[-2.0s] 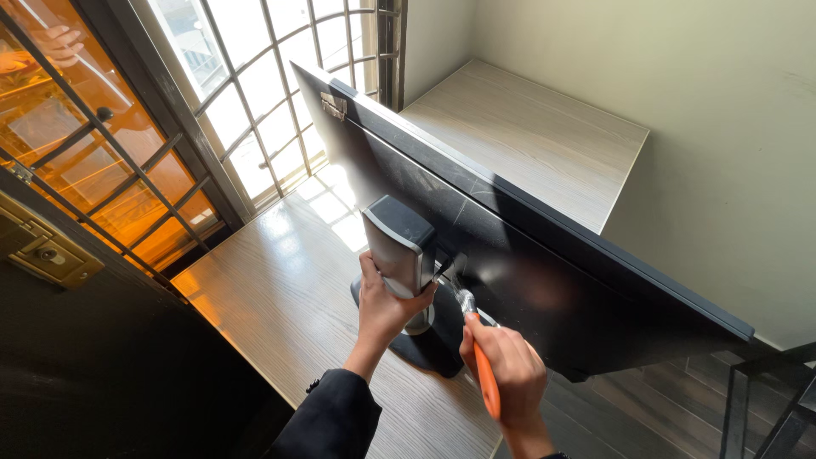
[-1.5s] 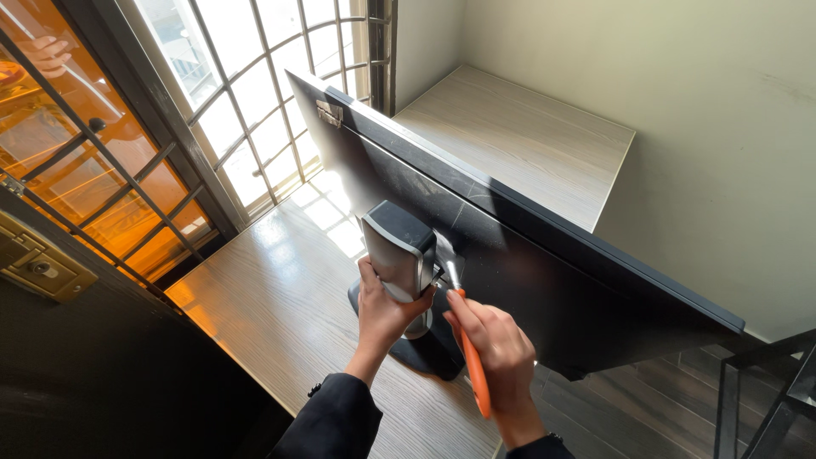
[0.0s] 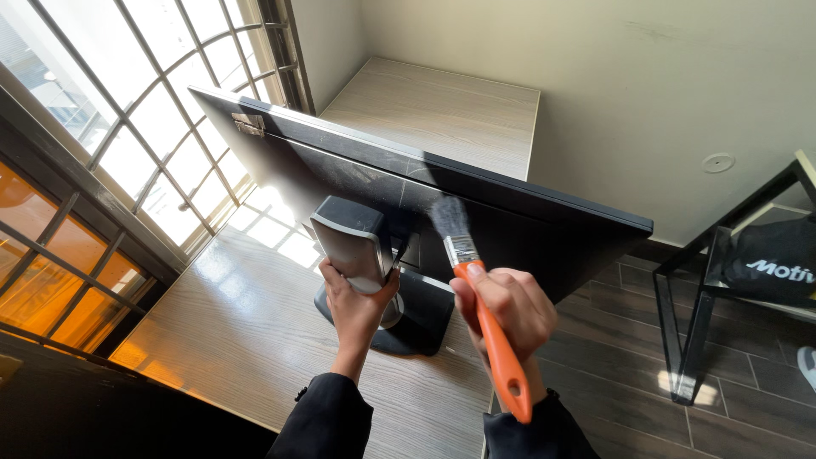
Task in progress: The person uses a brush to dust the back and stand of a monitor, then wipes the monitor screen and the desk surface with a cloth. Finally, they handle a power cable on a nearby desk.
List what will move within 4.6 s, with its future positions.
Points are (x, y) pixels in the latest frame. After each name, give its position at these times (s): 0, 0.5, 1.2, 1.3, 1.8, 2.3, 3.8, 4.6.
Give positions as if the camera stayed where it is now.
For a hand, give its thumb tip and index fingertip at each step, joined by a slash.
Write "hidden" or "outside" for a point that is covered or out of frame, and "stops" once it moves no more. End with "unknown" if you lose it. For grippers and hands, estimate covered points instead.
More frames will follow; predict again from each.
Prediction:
orange-handled paintbrush: (477, 291) (507, 296) (439, 269) (471, 277) (436, 253) (378, 237) (290, 227) (282, 210)
left hand: (398, 275)/(342, 256) (402, 279)/(344, 260) (407, 283)/(345, 262) (407, 281)/(346, 263) (399, 285)/(321, 249) (376, 291)/(312, 218) (336, 223)/(347, 200) (319, 215)/(329, 194)
right hand: (454, 282)/(476, 277) (489, 267)/(508, 269) (423, 268)/(442, 261) (447, 257)/(464, 255) (413, 244)/(435, 232) (365, 213)/(377, 212) (306, 265)/(336, 244) (311, 257)/(336, 244)

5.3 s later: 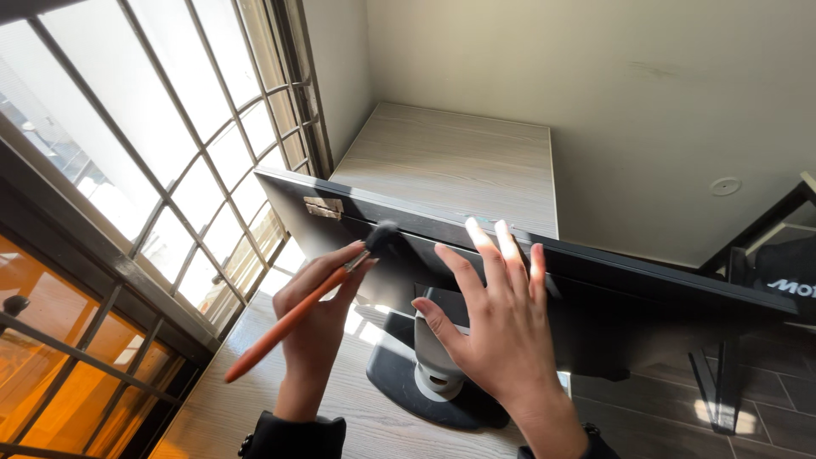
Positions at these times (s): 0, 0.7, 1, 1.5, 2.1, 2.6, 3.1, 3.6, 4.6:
orange-handled paintbrush: (319, 292) (335, 296) (299, 284) (279, 288) (271, 281) (273, 280) (263, 280) (249, 273) (306, 265)
left hand: (368, 266)/(358, 242) (377, 267)/(378, 273) (320, 242)/(327, 256) (303, 249)/(308, 264) (311, 242)/(314, 254) (312, 243)/(314, 256) (294, 237)/(295, 248) (273, 225)/(277, 241) (319, 229)/(306, 223)
right hand: (413, 306)/(443, 242) (425, 289)/(448, 228) (425, 290)/(447, 227) (419, 281)/(443, 226) (420, 280)/(443, 225) (421, 279)/(442, 226) (423, 280)/(441, 227) stops

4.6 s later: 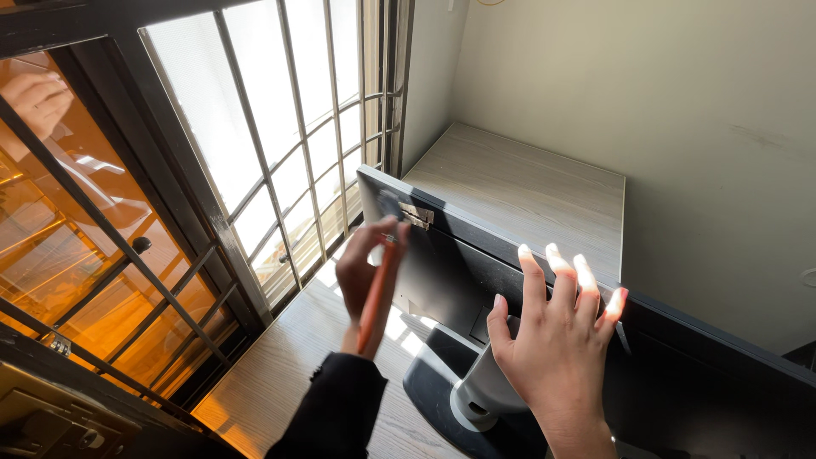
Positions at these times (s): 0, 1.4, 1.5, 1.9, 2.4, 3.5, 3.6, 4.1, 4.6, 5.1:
orange-handled paintbrush: (385, 261) (391, 277) (356, 269) (356, 279) (373, 279) (412, 288) (434, 296) (402, 290) (399, 306) (407, 323)
left hand: (404, 231)/(393, 223) (435, 260)/(426, 245) (393, 240)/(387, 240) (380, 242)/(385, 236) (411, 245)/(419, 246) (451, 260)/(458, 260) (479, 275)/(483, 272) (437, 261)/(444, 254) (441, 295)/(444, 279) (442, 323)/(440, 312)
right hand: (503, 303)/(530, 255) (503, 303)/(530, 255) (501, 303)/(529, 255) (503, 303)/(530, 255) (503, 301)/(529, 252) (514, 307)/(538, 250) (513, 306)/(539, 250) (512, 309)/(542, 249) (521, 294)/(548, 244) (517, 286)/(536, 248)

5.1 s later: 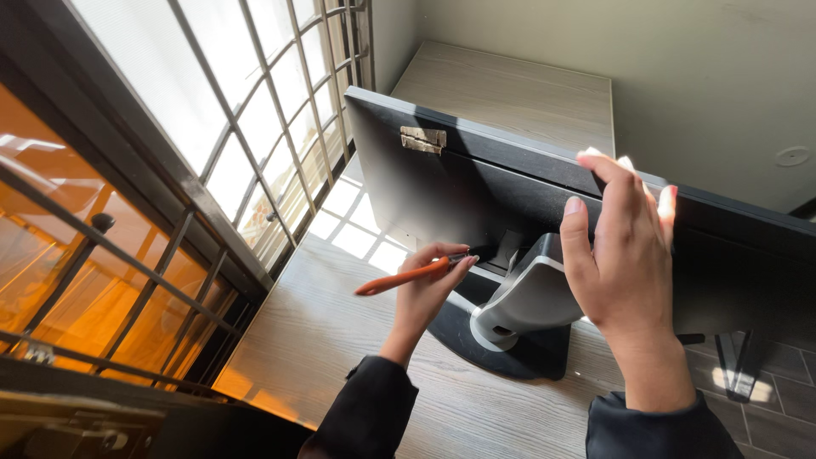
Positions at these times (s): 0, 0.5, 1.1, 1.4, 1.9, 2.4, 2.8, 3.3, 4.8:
orange-handled paintbrush: (433, 266) (462, 296) (460, 290) (448, 311) (466, 385) (510, 387) (508, 370) (507, 359) (504, 375)
left hand: (471, 260)/(466, 248) (496, 273)/(489, 266) (497, 274)/(487, 264) (472, 291)/(462, 282) (468, 360)/(471, 342) (476, 366)/(465, 313) (490, 373)/(477, 300) (483, 369)/(480, 302) (478, 372)/(482, 307)
right hand: (572, 204)/(589, 158) (555, 224)/(564, 174) (558, 217)/(566, 173) (556, 286)/(576, 241) (460, 430)/(457, 395) (511, 405)/(517, 382) (504, 379)/(512, 361) (503, 369)/(514, 350) (488, 403)/(500, 376)

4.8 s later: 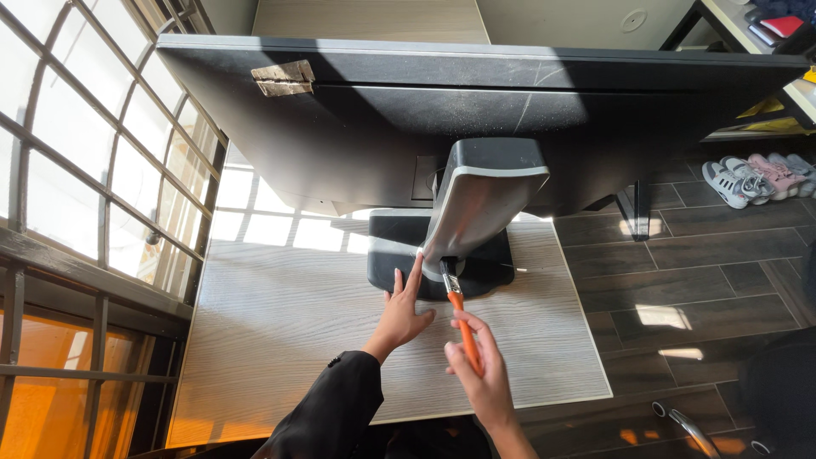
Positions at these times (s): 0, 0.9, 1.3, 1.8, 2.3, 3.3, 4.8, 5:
orange-handled paintbrush: (459, 312) (455, 303) (453, 305) (454, 308) (452, 315) (462, 328) (444, 294) (453, 282)
left hand: (434, 316)/(418, 254) (432, 317)/(418, 255) (433, 316)/(419, 255) (432, 315)/(419, 254) (432, 315)/(421, 254) (404, 322)/(397, 288) stops
right hand: (453, 344)/(455, 315) (460, 319)/(450, 303) (458, 325)/(446, 314) (464, 330)/(445, 317) (467, 337)/(448, 325) (483, 337)/(473, 324) (440, 292)/(440, 288) (454, 276)/(457, 282)

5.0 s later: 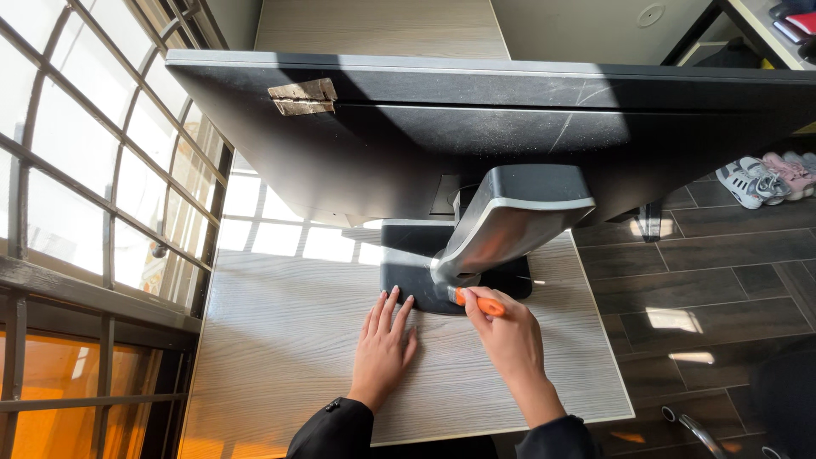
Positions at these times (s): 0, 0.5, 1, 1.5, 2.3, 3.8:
orange-handled paintbrush: (468, 298) (528, 283) (537, 273) (543, 274) (539, 299) (521, 288)
left hand: (413, 331)/(409, 298) (414, 328)/(412, 295) (414, 329)/(413, 295) (444, 335)/(417, 291) (468, 359)/(415, 292) (467, 367)/(436, 288)
right hand: (469, 294)/(471, 299) (520, 281)/(520, 284) (536, 260)/(528, 275) (543, 260)/(536, 273) (548, 292)/(543, 294) (519, 284)/(521, 295)

